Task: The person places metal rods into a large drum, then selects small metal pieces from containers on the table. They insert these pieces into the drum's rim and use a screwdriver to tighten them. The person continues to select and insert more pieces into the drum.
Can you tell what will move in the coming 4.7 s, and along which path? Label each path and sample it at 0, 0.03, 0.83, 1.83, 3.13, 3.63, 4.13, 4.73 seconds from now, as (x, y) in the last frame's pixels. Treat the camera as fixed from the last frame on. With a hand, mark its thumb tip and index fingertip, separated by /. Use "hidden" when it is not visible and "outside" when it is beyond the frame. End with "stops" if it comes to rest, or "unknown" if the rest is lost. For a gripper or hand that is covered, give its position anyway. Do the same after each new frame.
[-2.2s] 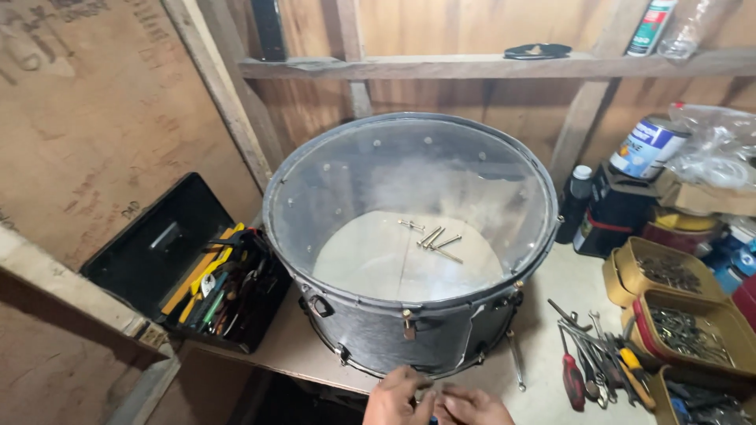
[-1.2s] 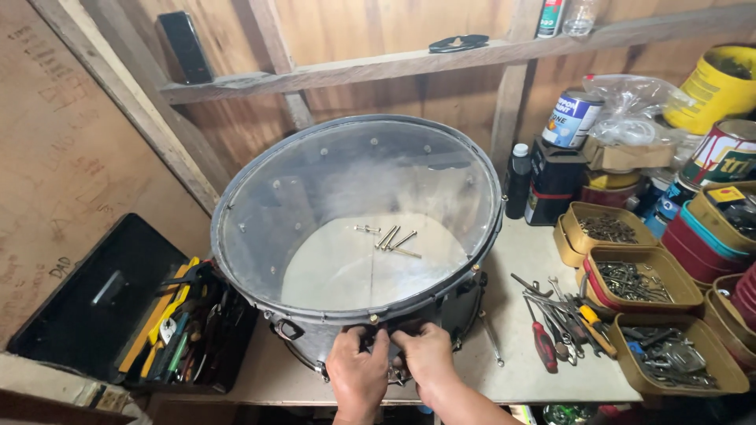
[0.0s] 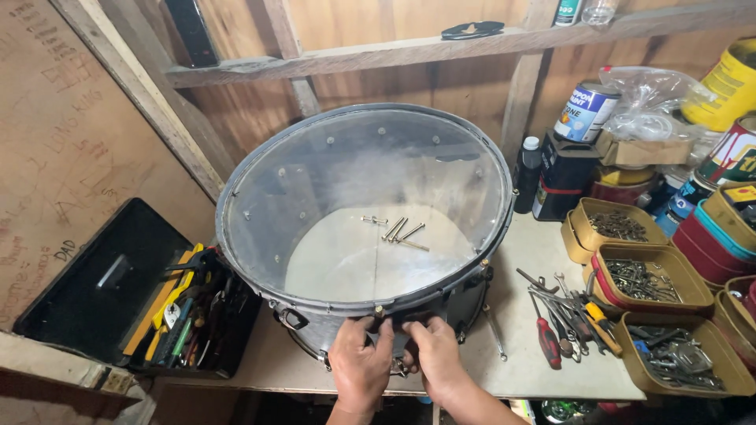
left hand: (388, 323)/(376, 320) (389, 322)/(376, 320) (388, 318)/(379, 315) (385, 303)/(377, 302) (377, 307)/(366, 309) (377, 306)/(369, 303) stops
right hand: (410, 323)/(408, 328) (411, 323)/(408, 328) (413, 319)/(411, 327) (417, 301)/(416, 315) (413, 297)/(412, 310) (410, 285)/(416, 306) (411, 283)/(416, 304) (415, 281)/(418, 301)

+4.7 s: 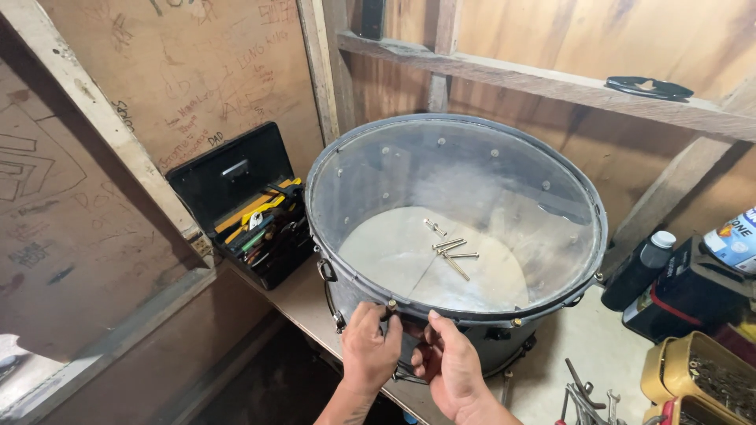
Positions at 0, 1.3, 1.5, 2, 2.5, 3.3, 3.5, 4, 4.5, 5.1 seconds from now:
large drum with clear head: (454, 242) (454, 242) (454, 242) (454, 242) (454, 242) (454, 242) (452, 245) (426, 246) (431, 254) (420, 250)
red-handled screwdriver: (562, 418) (562, 418) (562, 418) (562, 418) (562, 418) (562, 418) (562, 418) (562, 418) outside outside
left hand: (395, 317)/(388, 311) (391, 320)/(379, 315) (391, 320)/(381, 315) (393, 318)/(385, 315) (393, 317)/(389, 312) (318, 277)/(313, 268) (338, 284)/(339, 274) (357, 323)/(355, 311) (391, 360)/(383, 345) (375, 414)/(372, 390)
right hand: (437, 315)/(432, 335) (431, 318)/(427, 340) (433, 318)/(429, 339) (435, 319)/(430, 341) (436, 319)/(431, 339) (480, 353)/(460, 355) (474, 368)/(496, 353) (481, 372)/(508, 353) (518, 373)/(551, 345) outside

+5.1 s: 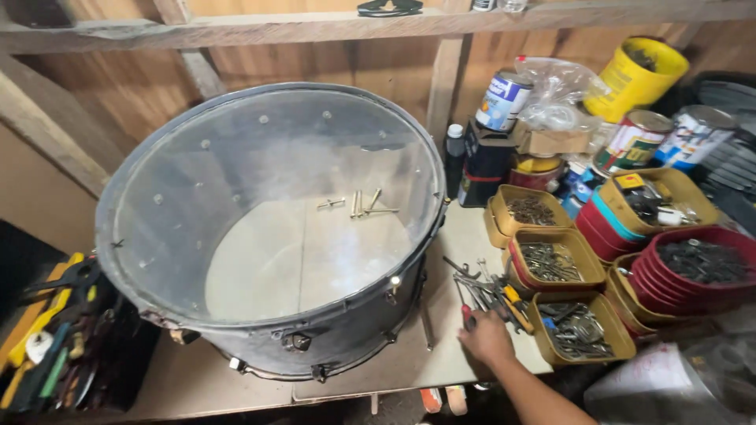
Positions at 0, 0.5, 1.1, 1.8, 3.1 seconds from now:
red-handled screwdriver: (468, 316) (489, 338) (401, 360) (376, 338) (374, 329)
left hand: (329, 396)/(316, 378) (336, 406)/(326, 393) (334, 407)/(328, 387) (319, 385)/(310, 366) (333, 330)/(313, 320)
right hand: (459, 332)/(472, 309) (481, 352)/(491, 331) (427, 379)/(422, 356) (405, 350)/(400, 329) (389, 346)/(385, 325)

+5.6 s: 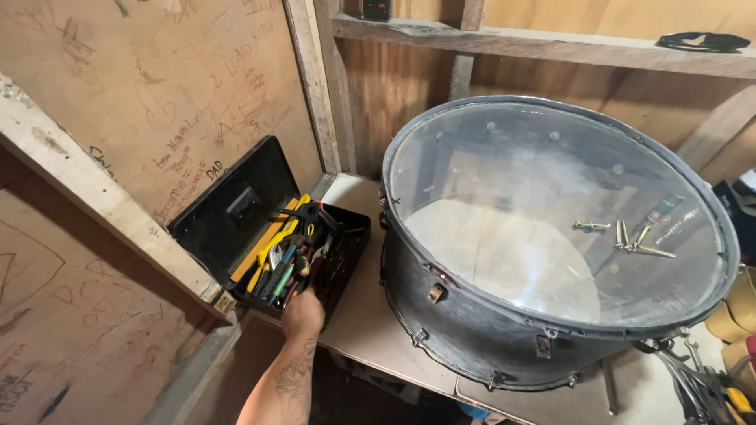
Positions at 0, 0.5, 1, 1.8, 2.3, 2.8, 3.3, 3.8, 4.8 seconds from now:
black and orange screwdriver: hidden (286, 277) (428, 407) (576, 389) (547, 388) (567, 382) (564, 373) (565, 376) outside
left hand: (311, 299)/(313, 298) (303, 284)/(304, 280) outside/(420, 410) (512, 424)/(505, 402) (550, 389)/(527, 387) (547, 383)/(540, 377) (535, 379)/(536, 374) (535, 375)/(536, 374) unknown

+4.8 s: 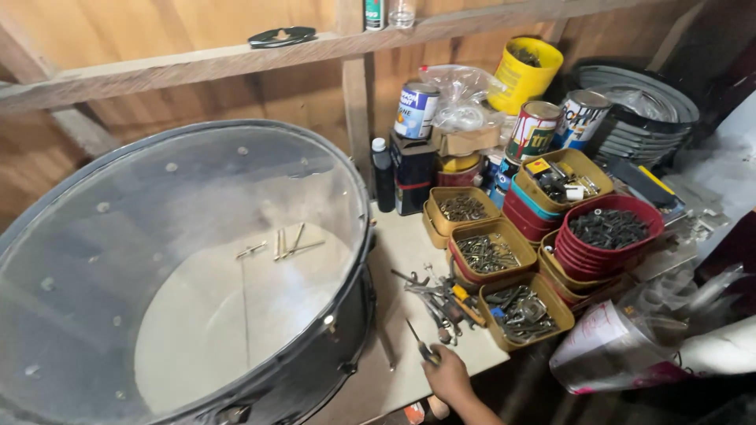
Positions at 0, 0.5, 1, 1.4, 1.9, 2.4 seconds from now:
black and orange screwdriver: (424, 349) (409, 324) stops
metal tension rod: (307, 246) (307, 246) (307, 246) (294, 236) (279, 209) (271, 220)
right hand: (425, 362)/(433, 347) (484, 254)/(483, 249) (485, 256)/(483, 251) (486, 256)/(485, 250) (491, 257)/(489, 252) (500, 253)/(500, 246)

